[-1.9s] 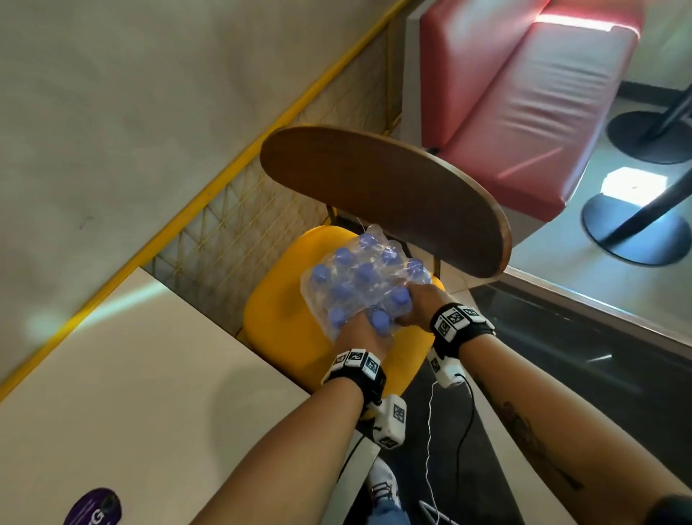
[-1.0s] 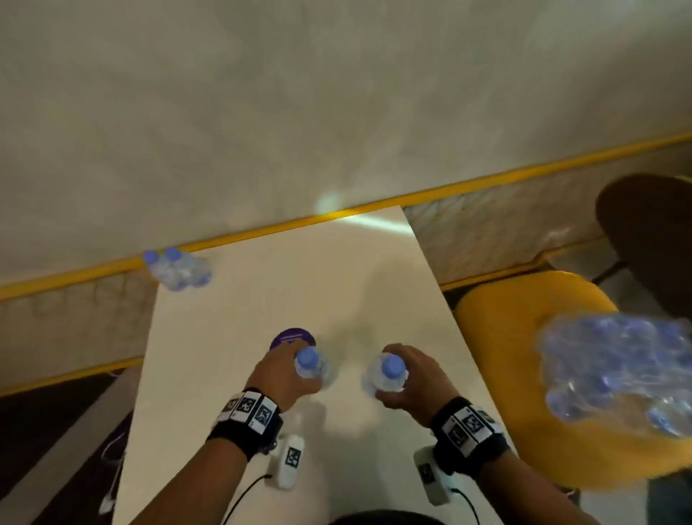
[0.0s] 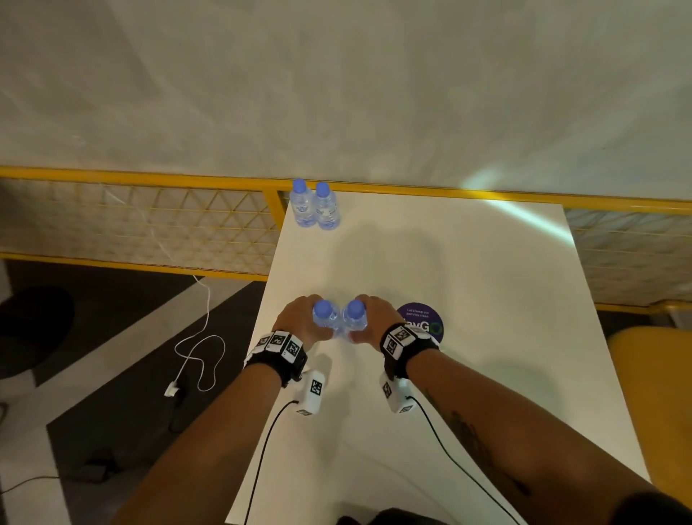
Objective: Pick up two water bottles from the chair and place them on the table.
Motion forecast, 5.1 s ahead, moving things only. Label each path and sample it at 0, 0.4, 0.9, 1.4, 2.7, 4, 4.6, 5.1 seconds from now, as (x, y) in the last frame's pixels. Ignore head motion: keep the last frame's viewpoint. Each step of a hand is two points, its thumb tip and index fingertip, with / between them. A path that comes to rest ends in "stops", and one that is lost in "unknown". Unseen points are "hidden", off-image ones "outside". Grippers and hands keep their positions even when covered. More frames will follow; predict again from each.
small water bottle with blue cap: hidden hidden hidden outside outside (391, 324) (389, 325) (385, 326)
small water bottle with blue cap: hidden hidden hidden outside outside (410, 327) stops
left hand: (336, 333)/(327, 319) (363, 347)/(343, 317) outside outside outside (395, 341)/(381, 317) (396, 347)/(387, 306) (622, 430)/(590, 413)
right hand: (348, 338)/(352, 314) (416, 371)/(423, 342) outside outside outside (409, 350)/(413, 319) (408, 354)/(412, 313) (655, 476)/(669, 474)

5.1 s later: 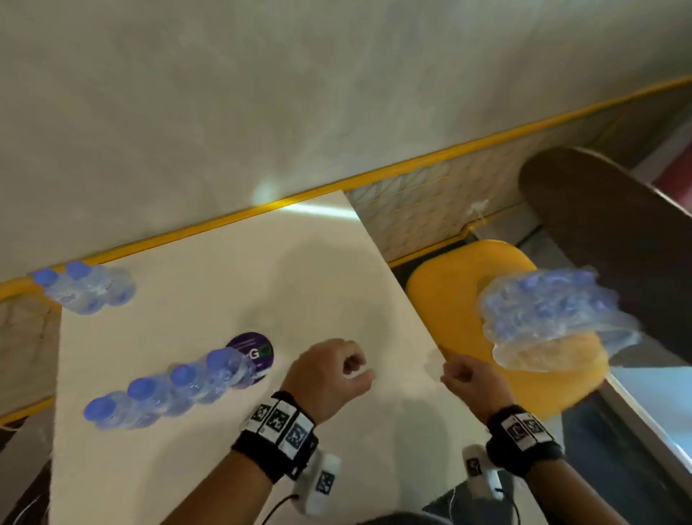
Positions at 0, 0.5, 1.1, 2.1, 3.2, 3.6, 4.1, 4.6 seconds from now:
small water bottle with blue cap: hidden hidden (541, 327) (186, 459) (115, 450) stops
small water bottle with blue cap: hidden hidden (573, 329) (244, 436) (163, 430) stops
left hand: (377, 374)/(362, 371) (582, 386)/(552, 351) (543, 342)/(535, 332) (208, 477)/(182, 463) (138, 464)/(104, 433) (222, 456)/(203, 471) (494, 380)/(485, 372) (550, 325)/(542, 325)
right hand: (443, 383)/(448, 377) (574, 339)/(585, 331) (561, 347)/(569, 328) (246, 465)/(240, 422) (169, 461)/(174, 422) (320, 429)/(317, 413) (550, 363)/(555, 354) (568, 322)/(576, 330)

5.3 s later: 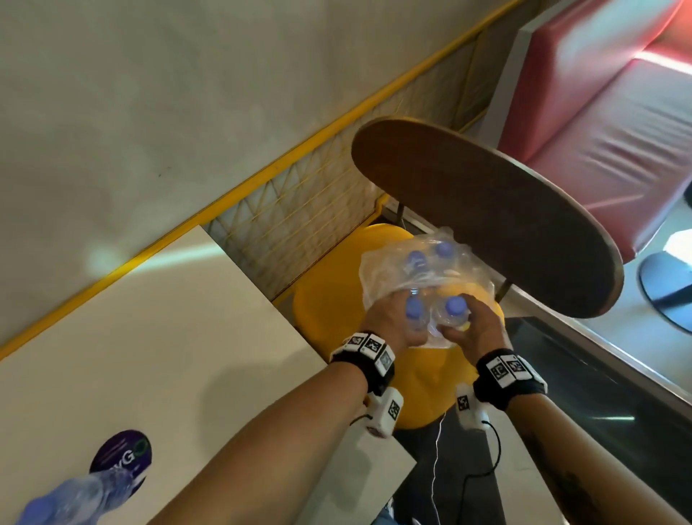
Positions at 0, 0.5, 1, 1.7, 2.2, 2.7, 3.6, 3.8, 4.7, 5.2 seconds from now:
small water bottle with blue cap: (415, 313) (234, 418) outside outside outside stops
small water bottle with blue cap: (452, 313) (320, 443) outside outside stops
small water bottle with blue cap: (416, 265) (416, 265) (416, 265) (416, 265) (416, 265) (416, 265) (415, 283) (434, 331) (84, 471) (95, 471)
small water bottle with blue cap: (443, 255) (443, 255) (443, 255) (443, 255) (443, 255) (443, 255) (445, 276) (457, 316) (127, 512) (117, 517)
left hand: (426, 335)/(413, 301) (244, 446)/(224, 413) outside outside (179, 502)/(168, 501) (441, 376)/(423, 340) (423, 317)/(421, 295) (437, 349)/(433, 332) (98, 492)/(82, 469) (105, 483)/(91, 461)
right hand: (438, 332)/(452, 304) (312, 476)/(312, 433) outside outside (252, 463)/(256, 454) (439, 316)/(445, 315) (432, 302)/(446, 289) (445, 349)/(449, 329) outside/(137, 495) outside/(123, 494)

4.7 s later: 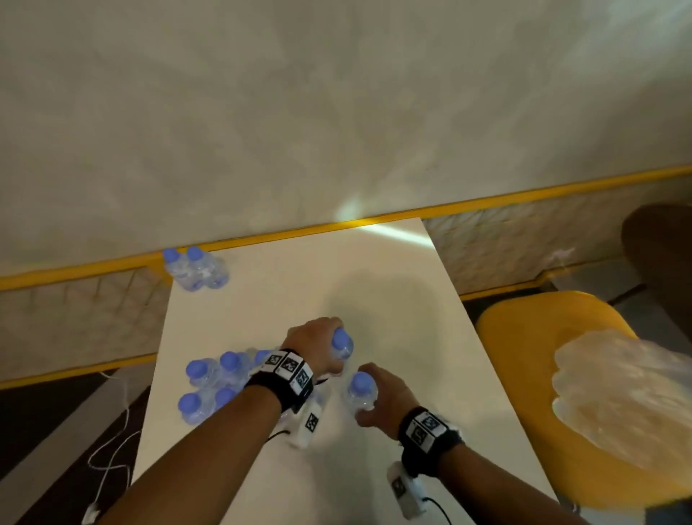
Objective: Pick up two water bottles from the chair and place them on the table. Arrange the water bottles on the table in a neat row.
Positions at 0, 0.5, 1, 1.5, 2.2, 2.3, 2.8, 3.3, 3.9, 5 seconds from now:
small water bottle with blue cap: (204, 373) (204, 373) (204, 373) (204, 373) (188, 379) (189, 380) (190, 323) (187, 291) (171, 282) (174, 277)
small water bottle with blue cap: (236, 367) (236, 367) (236, 367) (236, 367) (236, 367) (236, 367) (236, 367) (236, 367) (236, 367) (223, 304)
small water bottle with blue cap: (197, 407) (197, 407) (197, 407) (197, 407) (203, 410) (201, 410) (165, 338) (180, 299) (172, 287) (171, 287)
small water bottle with blue cap: (228, 398) (228, 398) (228, 398) (228, 398) (228, 398) (228, 398) (228, 398) (228, 398) (228, 398) (219, 383)
small water bottle with blue cap: (341, 345) (333, 351) (331, 353) (323, 359) stops
small water bottle with blue cap: (361, 392) (334, 392) stops
left hand: (342, 366)/(337, 343) (332, 363)/(327, 342) (327, 367)/(325, 344) (306, 359)/(306, 322) (193, 410)/(196, 391) (189, 410)/(191, 399) (153, 331)/(147, 332) (163, 283)/(164, 288) (169, 292)/(160, 272) (226, 292)/(220, 290)
right hand: (358, 417)/(359, 385) (334, 412)/(333, 379) (332, 416)/(334, 380) (333, 417)/(345, 375) (187, 383)/(189, 374) (193, 380)/(192, 375) (187, 317)/(191, 306) (181, 278)/(183, 279) (177, 301)/(184, 279) (216, 371)/(222, 369)

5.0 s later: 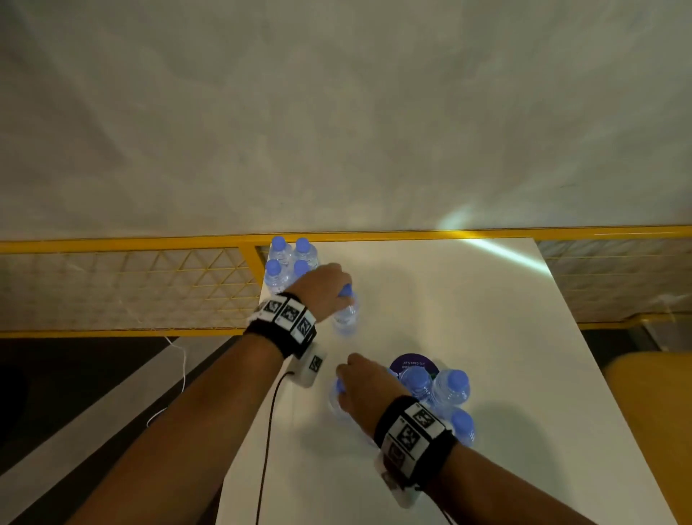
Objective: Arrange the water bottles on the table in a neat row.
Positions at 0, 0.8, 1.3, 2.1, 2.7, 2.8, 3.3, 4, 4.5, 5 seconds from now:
small water bottle with blue cap: (345, 308) (333, 249) stops
small water bottle with blue cap: (381, 382) (381, 382) (381, 382) (388, 384) (369, 288) (367, 269) (356, 248) (364, 247) stops
small water bottle with blue cap: (415, 384) (415, 384) (415, 384) (415, 384) (415, 384) (415, 384) (415, 384) (415, 384) (421, 384) (405, 318)
small water bottle with blue cap: (342, 397) (338, 278) (329, 277) (335, 276) stops
small water bottle with blue cap: (384, 425) (384, 425) (384, 425) (374, 423) (378, 333) (376, 310) (359, 279) (365, 274) stops
small water bottle with blue cap: (417, 426) (417, 426) (417, 426) (417, 426) (417, 426) (417, 426) (417, 426) (417, 426) (409, 424) (404, 373)
left hand: (351, 296)/(342, 292) (331, 239)/(326, 240) (330, 242)/(326, 244) (385, 391)/(384, 380) (373, 280)/(363, 274) (371, 259)/(363, 254) (358, 244)/(351, 241) (380, 254)/(377, 234) (422, 391)/(415, 381) (411, 309)/(400, 303)
right hand: (343, 384)/(345, 382) (338, 262)/(338, 256) (327, 261)/(329, 250) (388, 417)/(379, 405) (381, 327)/(385, 317) (377, 304)/(382, 294) (360, 264)/(361, 257) (383, 320)/(388, 301) (424, 422)/(414, 412) (409, 360)/(411, 351)

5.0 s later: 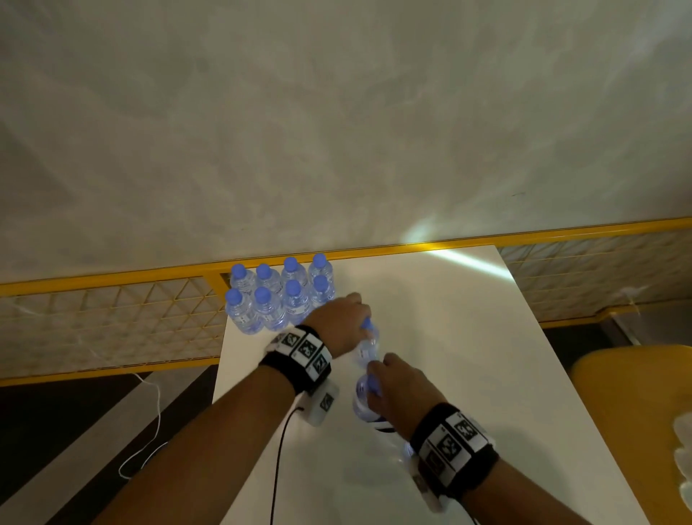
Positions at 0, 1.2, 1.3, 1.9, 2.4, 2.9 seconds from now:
small water bottle with blue cap: (367, 340) (349, 266) stops
small water bottle with blue cap: (369, 397) (347, 299) (346, 298) (351, 298) (351, 298) hidden
small water bottle with blue cap: (416, 407) (416, 407) (416, 407) (416, 407) (428, 407) (388, 289)
left hand: (371, 331)/(360, 325) (348, 265)/(343, 266) (348, 267)/(345, 267) (410, 353)/(412, 341) (427, 410)/(422, 404) (393, 275)/(386, 271)
right hand: (369, 385)/(372, 374) (348, 286)/(348, 276) (346, 285)/(347, 276) (401, 391)/(398, 373) (429, 448)/(418, 429) (420, 440)/(414, 427)

